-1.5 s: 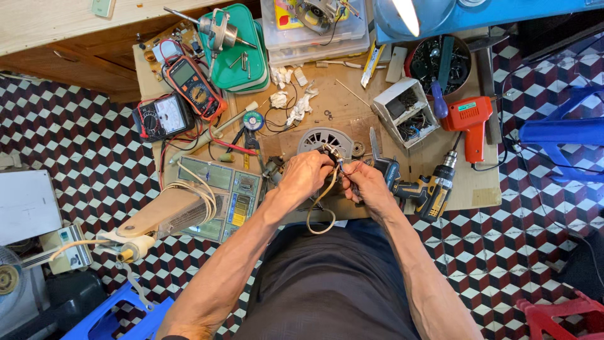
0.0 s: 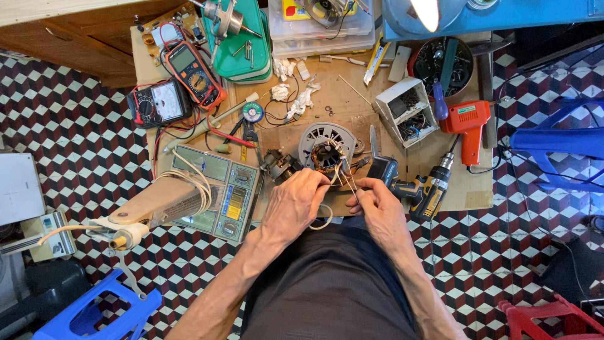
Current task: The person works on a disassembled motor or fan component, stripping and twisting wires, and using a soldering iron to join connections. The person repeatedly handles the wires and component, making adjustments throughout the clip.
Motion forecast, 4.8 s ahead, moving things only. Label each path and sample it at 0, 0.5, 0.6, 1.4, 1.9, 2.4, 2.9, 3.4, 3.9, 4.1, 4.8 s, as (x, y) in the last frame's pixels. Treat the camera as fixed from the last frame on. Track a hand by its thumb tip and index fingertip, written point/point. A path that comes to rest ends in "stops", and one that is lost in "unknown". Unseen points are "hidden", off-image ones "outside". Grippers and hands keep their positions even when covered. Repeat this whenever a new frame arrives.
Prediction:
thin white binding string: (348, 181) (349, 183) (346, 182) (347, 186) (349, 185) (368, 203) (376, 181) (360, 150) (343, 164) stops
left hand: (327, 188)/(324, 183) (335, 190)/(332, 184) (338, 192)/(340, 183) (336, 190)/(338, 188) (333, 179)/(330, 161) (335, 174)/(332, 161) stops
right hand: (360, 190)/(354, 183) (361, 212)/(353, 198) (360, 210)/(351, 194) (357, 200)/(359, 177) (361, 207)/(361, 189) (396, 223)/(395, 214) (393, 223)/(392, 218) (367, 181)/(369, 172) (351, 170)/(346, 169) (350, 170)/(345, 173) (342, 165)/(343, 167)

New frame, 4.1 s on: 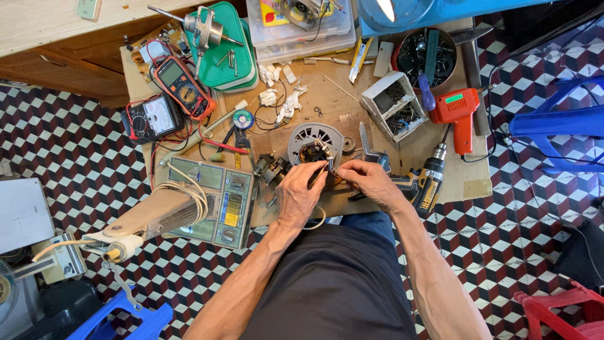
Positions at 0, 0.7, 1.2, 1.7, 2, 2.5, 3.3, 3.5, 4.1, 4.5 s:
thin white binding string: (334, 167) (330, 167) (332, 167) (340, 171) (339, 171) (334, 176) (332, 178) (335, 181) (339, 184) (359, 177)
right hand: (341, 171)/(338, 174) (333, 167)/(335, 168) (333, 167)/(334, 170) (346, 175)/(343, 178) (349, 172)/(344, 174) (334, 184)/(332, 187) (333, 188)/(334, 186) (337, 189)/(342, 185) (344, 191)/(341, 186) (348, 199)/(345, 176)

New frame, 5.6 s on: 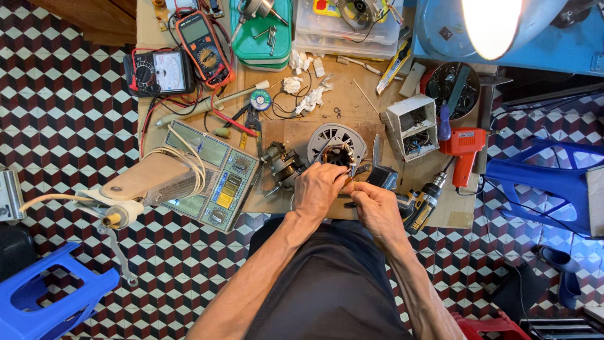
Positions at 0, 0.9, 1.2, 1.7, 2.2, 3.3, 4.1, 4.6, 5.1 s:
thin white binding string: (350, 179) (350, 187) (350, 189) (350, 183) (351, 175) (354, 187) (346, 191) (338, 177) (340, 183)
left hand: (346, 178)/(344, 169) (344, 179)/(340, 171) (344, 179)/(339, 176) (344, 179)/(342, 176) (343, 177)/(339, 173) (328, 191)/(325, 179) (344, 203)/(340, 197) (318, 199)/(317, 187) (313, 167)/(353, 149)
right hand: (355, 195)/(343, 193) (354, 200)/(346, 199) (353, 200)/(348, 196) (356, 198)/(354, 190) (353, 197)/(354, 181) (360, 203)/(356, 193) (360, 215)/(355, 208) (341, 186)/(335, 185) (339, 199)/(329, 193)

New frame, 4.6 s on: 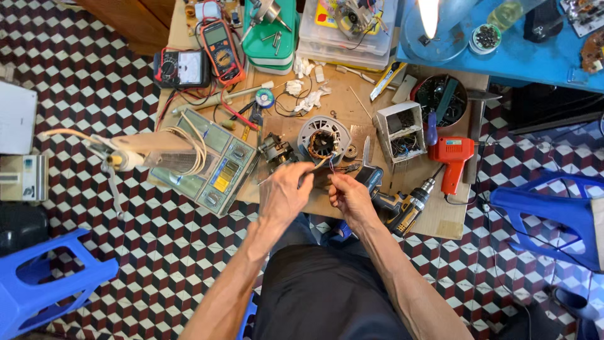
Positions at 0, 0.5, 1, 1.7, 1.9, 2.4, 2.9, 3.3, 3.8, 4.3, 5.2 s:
thin white binding string: (332, 168) (334, 174) (346, 163) (355, 148) (353, 149) (348, 146) (351, 141) (342, 140) hidden hidden hidden
left hand: (308, 178)/(309, 169) (310, 157)/(348, 143) (325, 159)/(331, 127) (351, 148)/(346, 140) (352, 143)/(347, 140) (344, 131)/(339, 135) (345, 128)/(341, 131) (342, 125)/(338, 129) (339, 125)/(335, 128) (335, 124)/(330, 129) (331, 135)/(335, 129)
right hand: (335, 177)/(330, 177) (331, 187)/(324, 184) (351, 173)/(342, 171) (366, 154)/(357, 155) (366, 154)/(356, 156) (368, 152)/(358, 153) (377, 136)/(369, 140) (344, 142)/(344, 141) (344, 142)/(347, 146) (341, 141)/(345, 144) (341, 148)/(340, 157)

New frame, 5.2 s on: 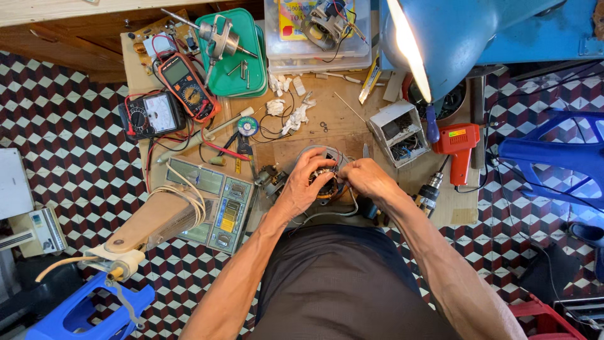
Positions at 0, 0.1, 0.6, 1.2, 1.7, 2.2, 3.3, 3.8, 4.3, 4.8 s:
copper-wound motor stator with cream lead cable: (326, 180) (325, 181) (324, 183) (324, 185) (325, 184) (328, 184) (327, 185) (328, 184) (325, 185) (316, 194)
thin white binding string: hidden hidden hidden (337, 176) hidden hidden hidden (342, 181) (351, 174) (350, 185)
left hand: (330, 176)/(332, 165) (329, 176)/(331, 169) (328, 178)/(328, 170) (328, 177)/(327, 169) (328, 177)/(327, 169) (331, 179)/(329, 170) (328, 181)/(328, 172) (328, 178)/(327, 170) (315, 174)/(314, 157) (319, 180)/(328, 190)
right hand: (342, 174)/(343, 184) (343, 175)/(343, 184) (342, 176)/(339, 184) (343, 172)/(347, 182) (339, 171)/(348, 170) (340, 173)/(338, 166) (337, 177)/(346, 183) (352, 173)/(344, 181) (370, 159)/(369, 176) (383, 175)/(380, 194)

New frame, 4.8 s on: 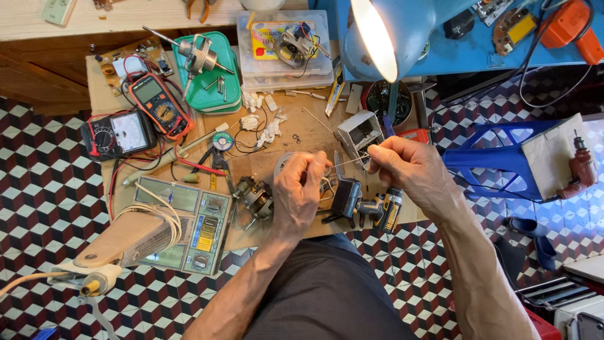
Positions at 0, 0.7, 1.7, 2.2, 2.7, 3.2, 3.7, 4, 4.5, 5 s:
copper-wound motor stator with cream lead cable: (312, 182) (331, 210) (322, 194) stops
thin white binding string: (347, 162) hidden (345, 220) (339, 222) (334, 224) (336, 195) (332, 179) stops
left hand: (322, 156)/(326, 172) (360, 171)/(364, 168) (357, 242)/(361, 230) (341, 235)/(336, 230) (305, 218)/(310, 213) (318, 191)/(316, 195) (320, 188)/(319, 192) (322, 187)/(321, 190) (327, 183)/(326, 187) (329, 181)/(331, 185)
right hand: (375, 149)/(372, 169) (353, 226)/(354, 214) (361, 214)/(350, 211) (348, 215)/(340, 212) (355, 208)/(349, 198) (348, 190)/(345, 183) (343, 171)/(337, 167) (343, 172)/(336, 169) (341, 173)/(334, 170) (340, 169)/(340, 170)

